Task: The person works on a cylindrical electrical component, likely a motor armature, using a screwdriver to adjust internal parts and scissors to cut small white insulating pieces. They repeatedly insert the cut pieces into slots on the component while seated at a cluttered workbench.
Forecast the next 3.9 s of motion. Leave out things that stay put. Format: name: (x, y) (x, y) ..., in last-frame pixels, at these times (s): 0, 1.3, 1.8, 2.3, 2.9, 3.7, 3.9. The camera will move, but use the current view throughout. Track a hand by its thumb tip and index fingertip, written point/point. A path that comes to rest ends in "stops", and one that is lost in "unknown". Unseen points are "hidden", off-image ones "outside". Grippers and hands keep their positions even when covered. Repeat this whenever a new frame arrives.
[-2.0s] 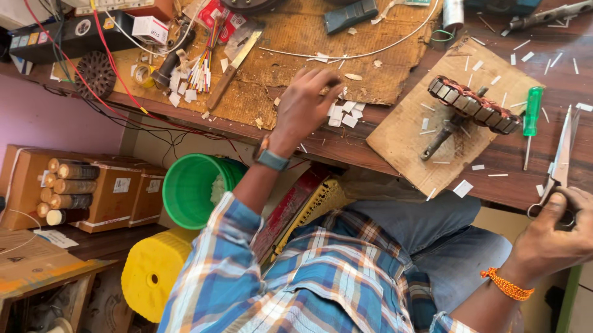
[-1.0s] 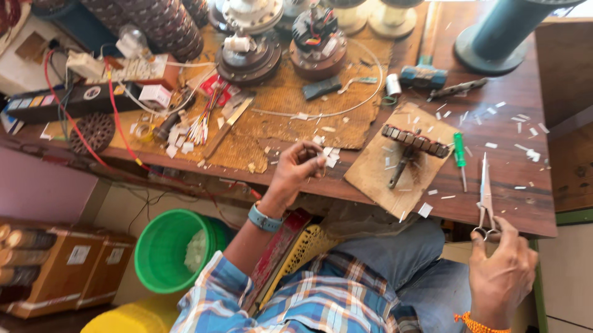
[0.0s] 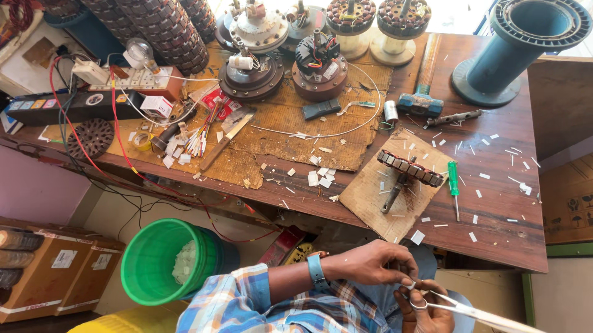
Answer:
steel scissors: (468, 312) (386, 259) (376, 254) (375, 249) (459, 272) (437, 274) (427, 273)
small white insulating paper piece: (410, 286) (386, 221) (375, 221) (370, 217) (389, 246) hidden hidden
left hand: (408, 285)/(411, 277) (382, 217)/(387, 213) (375, 215)/(374, 217) (371, 209)/(371, 212) (379, 259)/(392, 228) (391, 265)/(394, 262) (387, 271)/(396, 270)
right hand: (414, 285)/(423, 277) (362, 313)/(357, 276) (355, 311)/(348, 280) (355, 303)/(351, 281) (393, 259)/(405, 243) (389, 272)/(411, 261) (390, 276)/(414, 263)

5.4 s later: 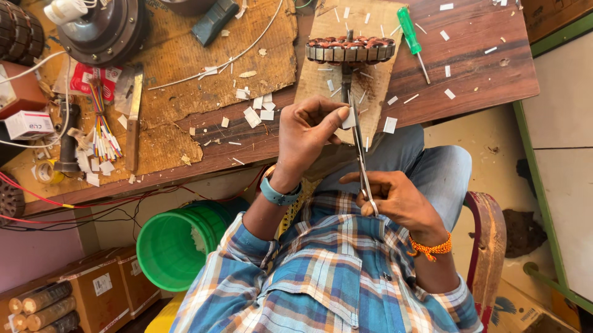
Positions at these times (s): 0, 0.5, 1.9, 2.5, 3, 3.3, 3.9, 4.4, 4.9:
steel scissors: (359, 153) (387, 164) (369, 170) (492, 57) (468, 59) stops
small white insulating paper piece: (349, 118) (348, 104) (358, 127) (335, 125) (358, 139) (360, 150) (366, 148) (371, 145) (366, 137)
left hand: (344, 111)/(346, 110) (338, 98)/(341, 95) (352, 123)/(355, 121) (328, 128)/(330, 123) (350, 144)/(347, 140) (353, 146)/(355, 143) (362, 146)/(361, 142) (373, 150)/(375, 138) (361, 136)/(361, 130)
right hand: (359, 213)/(346, 183) (374, 206)/(368, 179) (361, 223)/(355, 191) (497, 107)/(508, 75) (361, 146)/(361, 132) (362, 153)/(364, 142) (369, 146)/(371, 140) (384, 144)/(388, 132) (370, 136)/(377, 127)

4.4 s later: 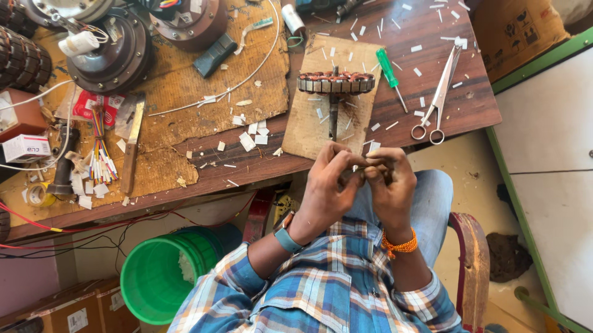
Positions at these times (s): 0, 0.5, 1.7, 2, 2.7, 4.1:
left hand: (360, 172)/(361, 162) (349, 159)/(349, 154) (348, 166)/(347, 157) (353, 172)/(352, 161) (355, 192)/(356, 184) (343, 110)/(338, 59)
right hand: (370, 167)/(374, 156) (357, 160)/(363, 152) (359, 158)/(358, 153) (363, 165)/(370, 158) (371, 183)/(368, 183) (353, 114)/(355, 113)

